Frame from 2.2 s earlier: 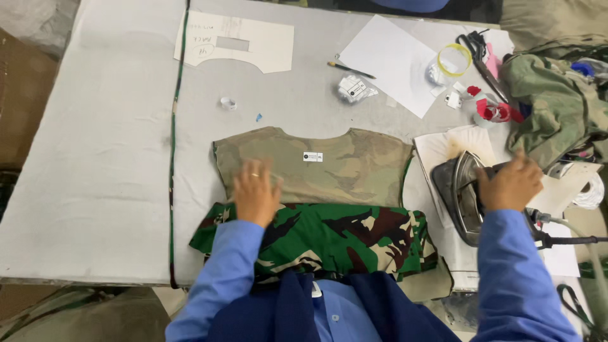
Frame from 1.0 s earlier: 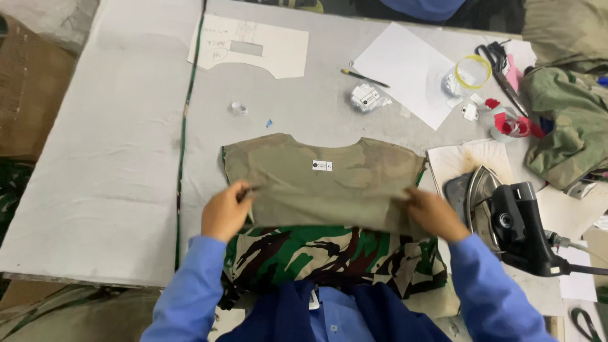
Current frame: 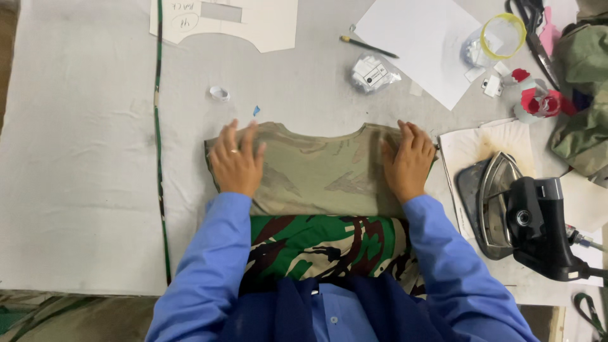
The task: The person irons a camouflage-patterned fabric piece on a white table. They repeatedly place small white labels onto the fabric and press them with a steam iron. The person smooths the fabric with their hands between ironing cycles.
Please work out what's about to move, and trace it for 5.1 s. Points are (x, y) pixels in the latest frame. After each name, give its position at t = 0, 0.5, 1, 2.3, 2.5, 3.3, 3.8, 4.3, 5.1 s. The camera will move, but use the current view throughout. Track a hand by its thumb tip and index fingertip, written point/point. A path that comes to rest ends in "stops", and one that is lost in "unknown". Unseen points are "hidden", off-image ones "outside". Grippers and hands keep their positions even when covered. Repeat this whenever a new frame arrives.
black steam iron: (528, 217) (528, 217) (528, 217) (528, 217) (528, 217) (528, 217) (528, 217) (528, 217) (297, 167)
small white label: (374, 74) (374, 71) (376, 71) (320, 164) stops
left hand: (263, 144)/(253, 122) (277, 141)/(274, 131) (263, 134)/(264, 135) (309, 168)/(270, 132) (308, 168)/(271, 133) (311, 170)/(273, 133) (313, 170)/(272, 133) (287, 157)/(252, 134) (215, 156)/(205, 156)
right hand: (382, 142)/(401, 123) (375, 76)/(379, 66) (379, 76)/(384, 71) (330, 169)/(352, 162) (330, 167)/(351, 161) (333, 168)/(354, 161) (333, 168)/(354, 161) (424, 156)/(451, 147) (261, 180)/(267, 154)

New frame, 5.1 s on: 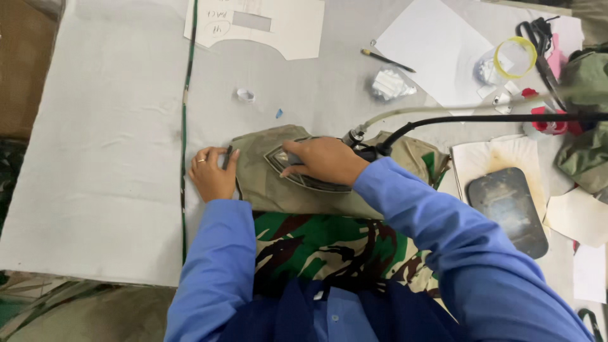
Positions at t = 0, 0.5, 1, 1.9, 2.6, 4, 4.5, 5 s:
black steam iron: (318, 166) (528, 218) (537, 231) stops
camouflage fabric piece: (328, 247) (328, 247) (337, 238) (340, 176) (334, 179) stops
left hand: (237, 153)/(227, 153) (236, 153)/(222, 153) (342, 263)/(338, 244) (270, 139)/(265, 136) (321, 169)/(329, 146) (292, 155)/(272, 128) stops
right hand: (285, 177)/(290, 153) (527, 176)/(545, 177) (341, 276)/(349, 265) (413, 150)/(423, 145) (373, 161)/(385, 135) (381, 157)/(393, 132) stops

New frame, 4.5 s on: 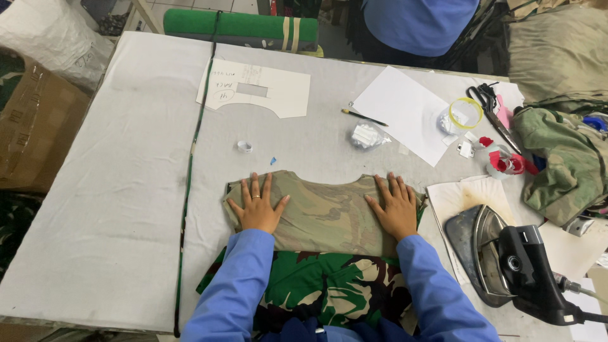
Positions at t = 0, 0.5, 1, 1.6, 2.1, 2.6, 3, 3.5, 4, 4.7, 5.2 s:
left hand: (287, 197)/(269, 174) (287, 197)/(270, 174) (229, 173)/(177, 154) (102, 158)/(4, 149) (272, 200)/(251, 176) (282, 213)/(267, 191) stops
right hand: (366, 198)/(375, 176) (367, 198)/(376, 177) (370, 196)/(377, 176) (371, 197)/(377, 176) (375, 152)/(380, 150) (359, 139)/(366, 129) (361, 134)/(368, 126) (361, 139)/(363, 132) (358, 137)/(361, 128) (358, 138)/(360, 131) (352, 133)/(354, 127)

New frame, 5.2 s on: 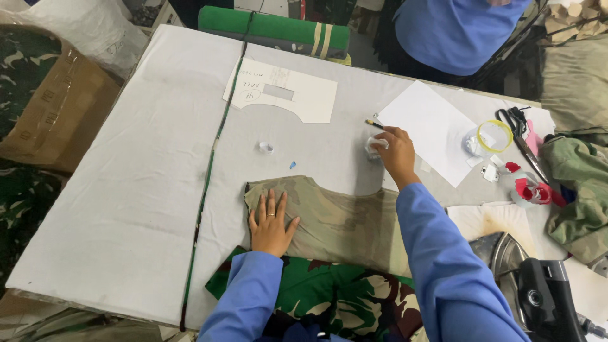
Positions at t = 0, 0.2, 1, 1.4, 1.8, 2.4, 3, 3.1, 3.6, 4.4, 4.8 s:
small white label: (378, 143) (380, 143) (368, 271) (539, 257) (468, 264) (362, 273) (361, 268) (363, 268) (362, 269) (371, 244) (374, 236)
left hand: (298, 218)/(285, 194) (297, 218)/(284, 194) (348, 259)/(344, 227) (364, 290)/(365, 268) (364, 291)/(364, 270) (359, 292)/(354, 276) (360, 290)/(358, 272) (361, 289)/(359, 271) (358, 290)/(360, 271) (363, 276)/(356, 255) (362, 267)/(354, 243)
right hand: (375, 145)/(378, 139) (378, 144)/(380, 136) (367, 278)/(369, 262) (529, 255)/outside (430, 266)/(430, 255) (359, 281)/(355, 270) (366, 277)/(360, 265) (367, 275)/(363, 262) (368, 276)/(366, 264) (373, 248)/(375, 242) (379, 240)/(379, 232)

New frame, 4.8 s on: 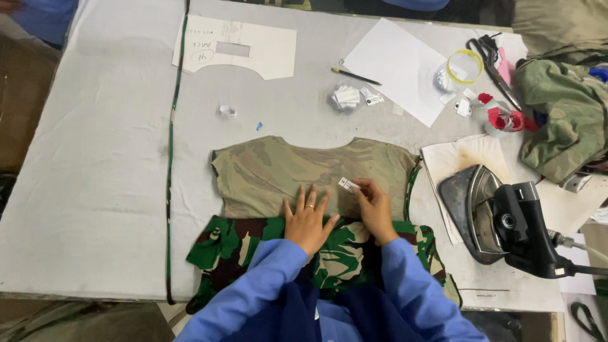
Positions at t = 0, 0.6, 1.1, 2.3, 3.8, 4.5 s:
black steam iron: (511, 221) (511, 221) (511, 221) (511, 221) (336, 172) (489, 211)
small white label: (349, 185) (321, 168) (313, 159) (317, 166) hidden (312, 169)
left hand: (338, 217)/(328, 195) (304, 171)/(282, 149) (318, 166)/(305, 159) (307, 172)/(274, 138) (215, 154)/(200, 143) (225, 222)/(216, 207)
right hand: (354, 189)/(354, 181) (324, 169)/(324, 163) (320, 162)/(323, 163) (326, 171)/(348, 163) (300, 178)/(305, 156) (486, 169)/(502, 175)

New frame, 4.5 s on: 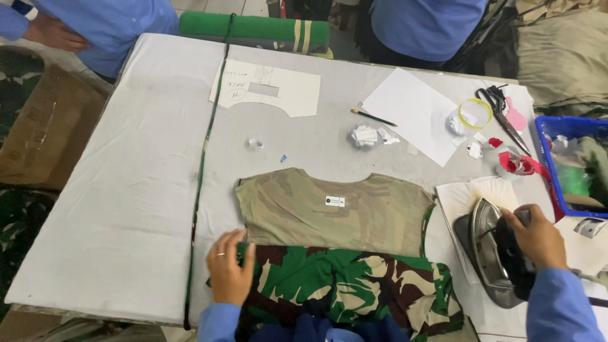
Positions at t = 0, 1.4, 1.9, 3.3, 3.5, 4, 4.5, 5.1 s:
camouflage fabric piece: (337, 285) (333, 213) stops
small white label: hidden hidden hidden (381, 123) (374, 123) (375, 128) (341, 201) (340, 198)
left hand: (252, 247)/(244, 232) (282, 180)/(271, 180) (314, 196)/(322, 173) (338, 176)/(335, 160) (338, 179)/(338, 168) (335, 179)/(336, 174) (333, 202)/(316, 183) (328, 202)/(299, 170)
right hand: (503, 210)/(519, 217) (399, 196)/(400, 188) (378, 199)/(390, 179) (385, 122)/(385, 107) (379, 125)/(376, 118) (380, 128)/(387, 114) (342, 203)/(346, 201) (347, 199)/(369, 194)

